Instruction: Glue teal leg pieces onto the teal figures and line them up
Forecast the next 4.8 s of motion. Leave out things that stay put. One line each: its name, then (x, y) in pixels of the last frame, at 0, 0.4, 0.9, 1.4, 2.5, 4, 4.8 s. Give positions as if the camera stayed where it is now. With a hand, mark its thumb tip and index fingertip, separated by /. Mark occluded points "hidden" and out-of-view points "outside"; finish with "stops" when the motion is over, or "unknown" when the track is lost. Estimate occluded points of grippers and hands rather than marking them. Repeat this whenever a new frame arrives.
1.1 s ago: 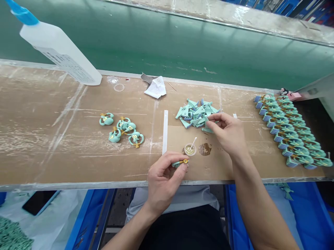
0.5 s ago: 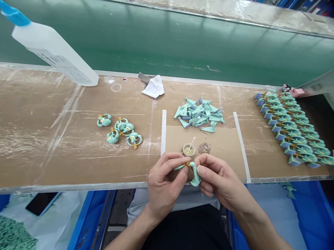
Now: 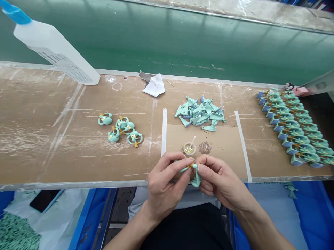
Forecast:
teal figure with orange stem: (186, 168) (184, 168) (180, 167) (176, 167) (254, 126) (256, 95) (256, 95)
teal leg piece: (196, 176) (198, 182) (197, 184) (176, 184) (244, 123) (244, 93) (244, 93)
teal figure with orange stem: (135, 138) (135, 138) (135, 138) (135, 138) (135, 138) hidden (157, 155)
white glue swab: (193, 142) (193, 142) (193, 142) (193, 142) (193, 142) (193, 148) (193, 151)
left hand: (188, 167)/(196, 162) (189, 173)/(201, 168) (187, 174)/(201, 168) (178, 165)/(181, 168) (157, 156)/(178, 139) unknown
right hand: (197, 165)/(198, 175) (198, 170)/(202, 181) (196, 170)/(199, 183) (186, 177)/(184, 174) (246, 122)/(242, 125) (196, 147)/(195, 152) (203, 154)/(193, 159)

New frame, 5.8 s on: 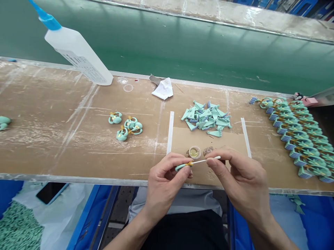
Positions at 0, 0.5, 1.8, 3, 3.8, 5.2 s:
teal leg piece: (215, 133) (215, 133) (215, 133) (215, 133) (211, 132) (203, 185)
white glue swab: (206, 160) (204, 160) (205, 161) (214, 153) (198, 146) (198, 146)
left hand: (192, 167)/(195, 164) (193, 166)/(195, 164) (192, 167)/(194, 165) (192, 167)/(195, 167) (190, 166)/(193, 165) (191, 174)/(201, 171)
right hand: (208, 159)/(206, 165) (208, 159)/(205, 165) (208, 159)/(206, 166) (216, 151)/(214, 154) (213, 133)/(209, 137) (202, 170)/(205, 182)

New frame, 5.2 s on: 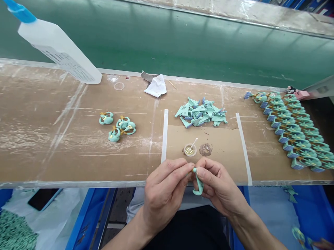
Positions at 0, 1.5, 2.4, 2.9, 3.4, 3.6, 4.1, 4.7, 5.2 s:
teal figure with orange stem: hidden (182, 194) (166, 185) (189, 183) (268, 101) (263, 99) (260, 102) stops
teal leg piece: (198, 183) (190, 190) (147, 202) (176, 207) (251, 106) (249, 102) stops
teal figure with orange stem: (129, 128) (129, 128) (129, 128) (129, 128) (129, 128) (129, 128) (129, 128) (138, 133) (142, 156)
teal figure with orange stem: (114, 135) (114, 135) (114, 135) (114, 135) (114, 135) (114, 135) (123, 144) (121, 145) (119, 145)
white glue swab: (194, 144) (194, 144) (194, 144) (194, 144) (194, 144) (194, 144) (194, 144) (194, 148) (196, 153)
left hand: (186, 172)/(196, 169) (187, 188)/(200, 165) (157, 175)/(180, 157) (163, 170)/(184, 145) (130, 138)/(117, 121) (130, 135)/(118, 120) (132, 139)/(134, 134) (144, 134)/(145, 128) (156, 149)/(154, 145)
right hand: (197, 168)/(201, 179) (189, 192)/(189, 193) (187, 192)/(184, 184) (190, 183)/(186, 184) (264, 102)/(261, 102) (263, 98)/(265, 92) (206, 134)/(204, 128) (192, 147)/(192, 153) (199, 151)/(199, 158)

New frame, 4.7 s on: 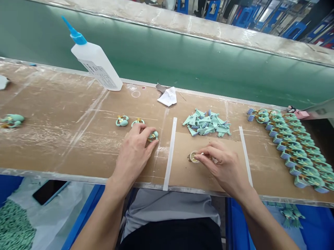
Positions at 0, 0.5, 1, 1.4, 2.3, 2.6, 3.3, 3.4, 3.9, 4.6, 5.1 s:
teal figure with orange stem: (153, 136) (163, 153) (179, 162) (186, 164) (187, 166) stops
white glue swab: (200, 155) (202, 159) (202, 160) (210, 160) (206, 163) stops
left hand: (154, 138)/(156, 132) (169, 151)/(165, 148) (184, 161)/(185, 157) (194, 167)/(196, 165) (195, 168)/(196, 166) (195, 167)/(196, 166) (195, 169)/(197, 167) stops
right hand: (198, 153)/(198, 160) (205, 158)/(204, 164) (206, 159)/(204, 164) (213, 158)/(211, 162) (207, 161)/(205, 168) (211, 160)/(209, 167) (208, 161)/(206, 168) (208, 162)/(206, 168) (210, 160)/(209, 168) (211, 160)/(211, 167) (209, 160)/(207, 168)

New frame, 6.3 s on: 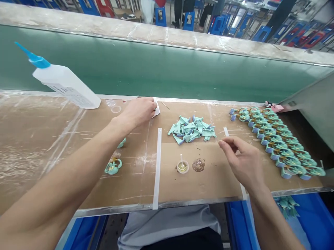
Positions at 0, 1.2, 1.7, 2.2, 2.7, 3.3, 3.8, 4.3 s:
teal figure with orange stem: hidden (160, 183) (174, 182) (174, 187) (174, 187) (175, 187) (172, 195) (174, 194)
teal leg piece: hidden (209, 156) (193, 190) (188, 195) (187, 203) (174, 205) (159, 206) (161, 202)
left hand: (152, 111)/(153, 116) (166, 183)/(169, 182) (181, 182)/(183, 178) (181, 186)/(185, 182) (179, 192)/(189, 188) (175, 186)/(176, 188) (163, 185)/(171, 184) (165, 182)/(179, 172)
right hand: (219, 144)/(218, 146) (207, 158)/(207, 160) (189, 179)/(189, 188) (186, 181)/(190, 194) (186, 187)/(194, 201) (183, 192)/(182, 195) (181, 199)/(178, 196) (183, 200)/(179, 195)

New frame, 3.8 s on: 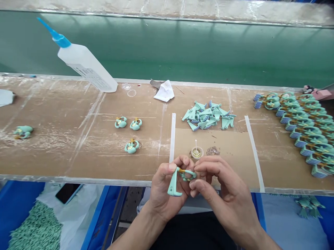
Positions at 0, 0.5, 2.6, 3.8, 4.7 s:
teal figure with orange stem: (187, 175) (190, 174) (274, 110) stops
teal leg piece: (174, 183) (175, 180) (261, 111) stops
teal figure with orange stem: (132, 147) (132, 147) hidden (171, 160) (183, 164)
white glue swab: (196, 147) (196, 147) (196, 147) (202, 155) (209, 157)
left hand: (178, 165)/(186, 165) (180, 163)/(194, 155) unknown
right hand: (196, 180)/(194, 177) (198, 182)/(194, 176) (247, 123)/(243, 121) (206, 153)/(205, 160) (213, 156)/(210, 158)

